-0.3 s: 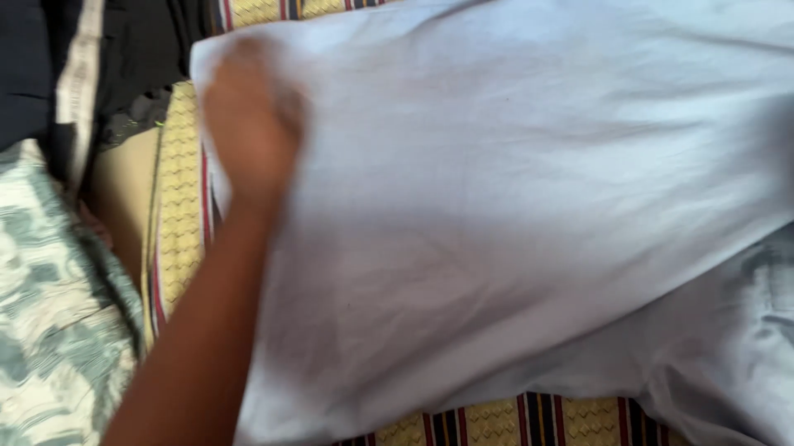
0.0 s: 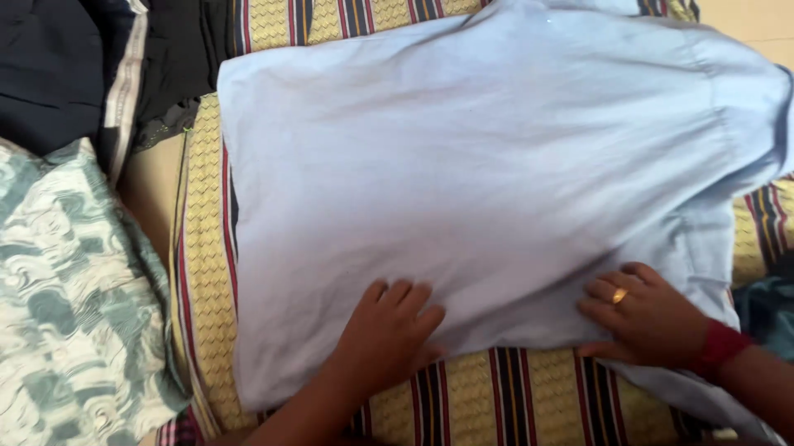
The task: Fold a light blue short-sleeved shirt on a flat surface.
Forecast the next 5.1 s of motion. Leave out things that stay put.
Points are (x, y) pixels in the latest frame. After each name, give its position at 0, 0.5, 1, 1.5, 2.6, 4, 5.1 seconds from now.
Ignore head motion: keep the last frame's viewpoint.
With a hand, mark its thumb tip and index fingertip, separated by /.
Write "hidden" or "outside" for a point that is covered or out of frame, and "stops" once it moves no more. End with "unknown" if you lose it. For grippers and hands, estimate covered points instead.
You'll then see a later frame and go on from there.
left hand: (438, 351)/(435, 307) (367, 363)/(376, 358) (333, 312)/(315, 290) (257, 250)/(247, 250) (337, 236)/(319, 210) (346, 302)/(302, 228) (359, 355)/(355, 240)
right hand: (583, 346)/(579, 297) (636, 339)/(629, 327) (643, 338)/(638, 340) (641, 339)/(636, 343) (582, 325)/(578, 302) (597, 297)/(624, 210) (501, 265)/(509, 202)

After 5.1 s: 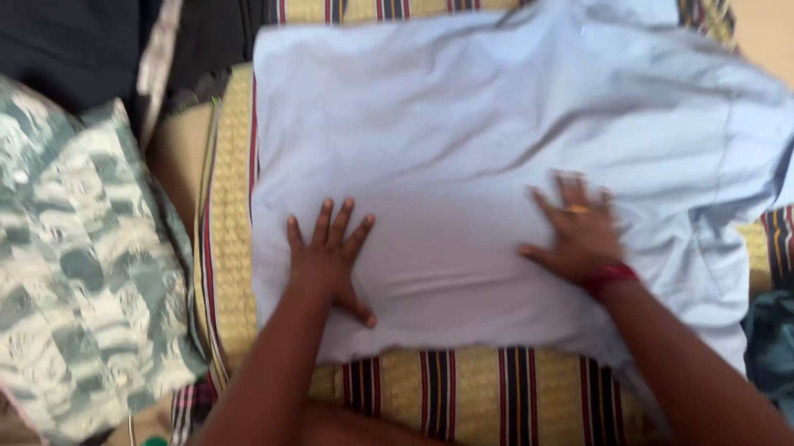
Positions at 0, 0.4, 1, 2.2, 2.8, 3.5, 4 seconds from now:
light blue short-sleeved shirt: (521, 186) (518, 189) (517, 190) (513, 191) (516, 191) (517, 184) (507, 195)
left hand: (366, 332)/(369, 218) (363, 332)/(368, 219) (360, 334)/(369, 219) (364, 337)/(369, 222) (363, 337)/(370, 222) (460, 273)/(445, 206) (456, 290)/(445, 228)
right hand: (513, 255)/(527, 192) (449, 259)/(463, 198) (398, 293)/(402, 224) (549, 215)/(600, 168) (517, 288)/(519, 220) (548, 252)/(561, 191) (467, 294)/(466, 227)

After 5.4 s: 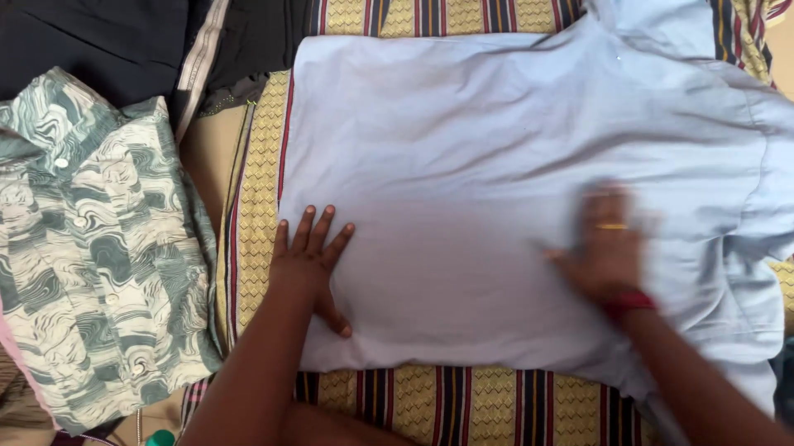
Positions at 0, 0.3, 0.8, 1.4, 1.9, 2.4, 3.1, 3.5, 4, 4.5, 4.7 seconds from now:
left hand: (341, 340)/(350, 224) (340, 338)/(349, 223) (342, 340)/(349, 224) (351, 334)/(349, 223) (540, 297)/(521, 227) (524, 287)/(491, 223) (424, 264)/(397, 207) (415, 176)/(386, 117) (486, 142)/(477, 90) (487, 169)/(477, 116) (413, 186)/(385, 136)
right hand: (538, 255)/(581, 194) (419, 298)/(431, 230) (458, 262)/(489, 198) (638, 256)/(684, 206) (639, 259)/(684, 209) (643, 257)/(688, 208) (482, 267)/(493, 211) (580, 203)/(619, 146) (507, 178)/(528, 112) (505, 199)/(530, 142) (547, 222)/(574, 172)

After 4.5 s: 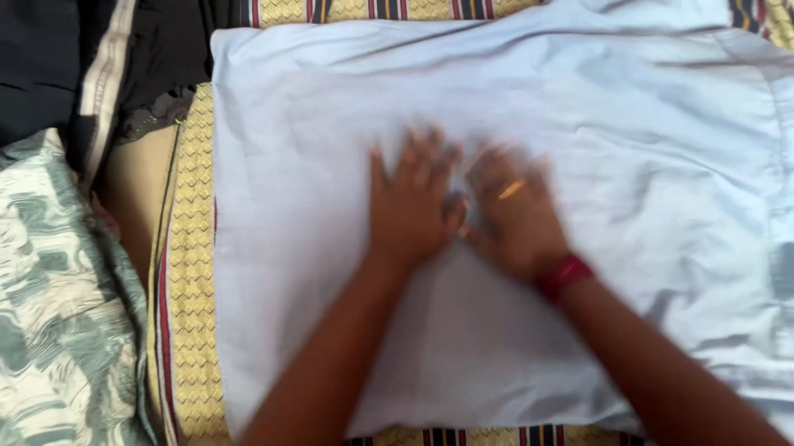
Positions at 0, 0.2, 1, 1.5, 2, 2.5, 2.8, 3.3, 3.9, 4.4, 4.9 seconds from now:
light blue short-sleeved shirt: (527, 217) (518, 205) (524, 217) (519, 214) (525, 216) (528, 217) (527, 221) (530, 217) (516, 228) stops
left hand: (451, 188)/(433, 134) (375, 216)/(337, 165) (323, 248)/(272, 214) (475, 269)/(444, 219) (512, 296)/(474, 238) (337, 255)/(277, 219) (578, 335)/(549, 271) (348, 327)/(289, 242) (343, 361)/(286, 253) stops
right hand: (475, 217)/(494, 153) (522, 236)/(544, 180) (567, 279)/(609, 222) (567, 284)/(610, 224) (566, 280)/(608, 223) (568, 279)/(609, 222) (570, 282)/(609, 223) (558, 280)/(599, 222) (516, 260)/(541, 200) (325, 324)/(327, 260) (524, 210)/(566, 155)

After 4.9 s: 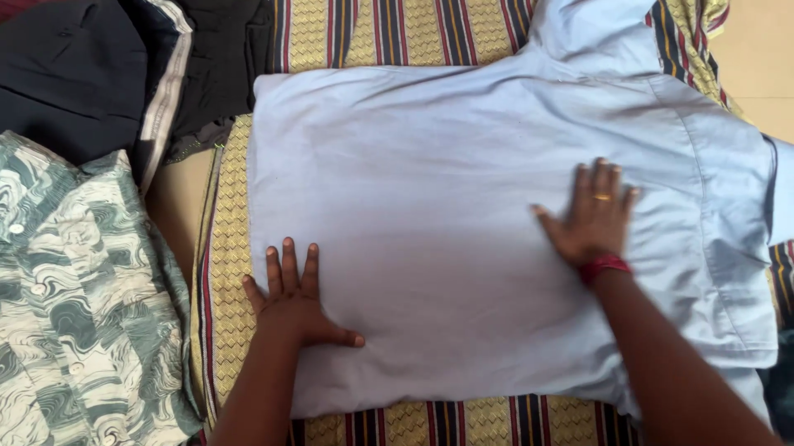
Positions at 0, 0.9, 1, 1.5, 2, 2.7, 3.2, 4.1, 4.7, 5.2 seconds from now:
left hand: (358, 349)/(309, 247) (358, 345)/(309, 246) (358, 345)/(309, 245) (356, 345)/(307, 247) (552, 323)/(527, 257) (481, 312)/(447, 250) (376, 325)/(336, 254) (372, 331)/(331, 254) stops
right hand: (528, 213)/(567, 165) (525, 241)/(567, 190) (427, 274)/(447, 213) (583, 254)/(621, 209) (597, 258)/(639, 212) (602, 258)/(643, 212) (603, 260)/(645, 215) (605, 237)/(649, 191) (543, 261)/(572, 208) (368, 370)/(372, 289)

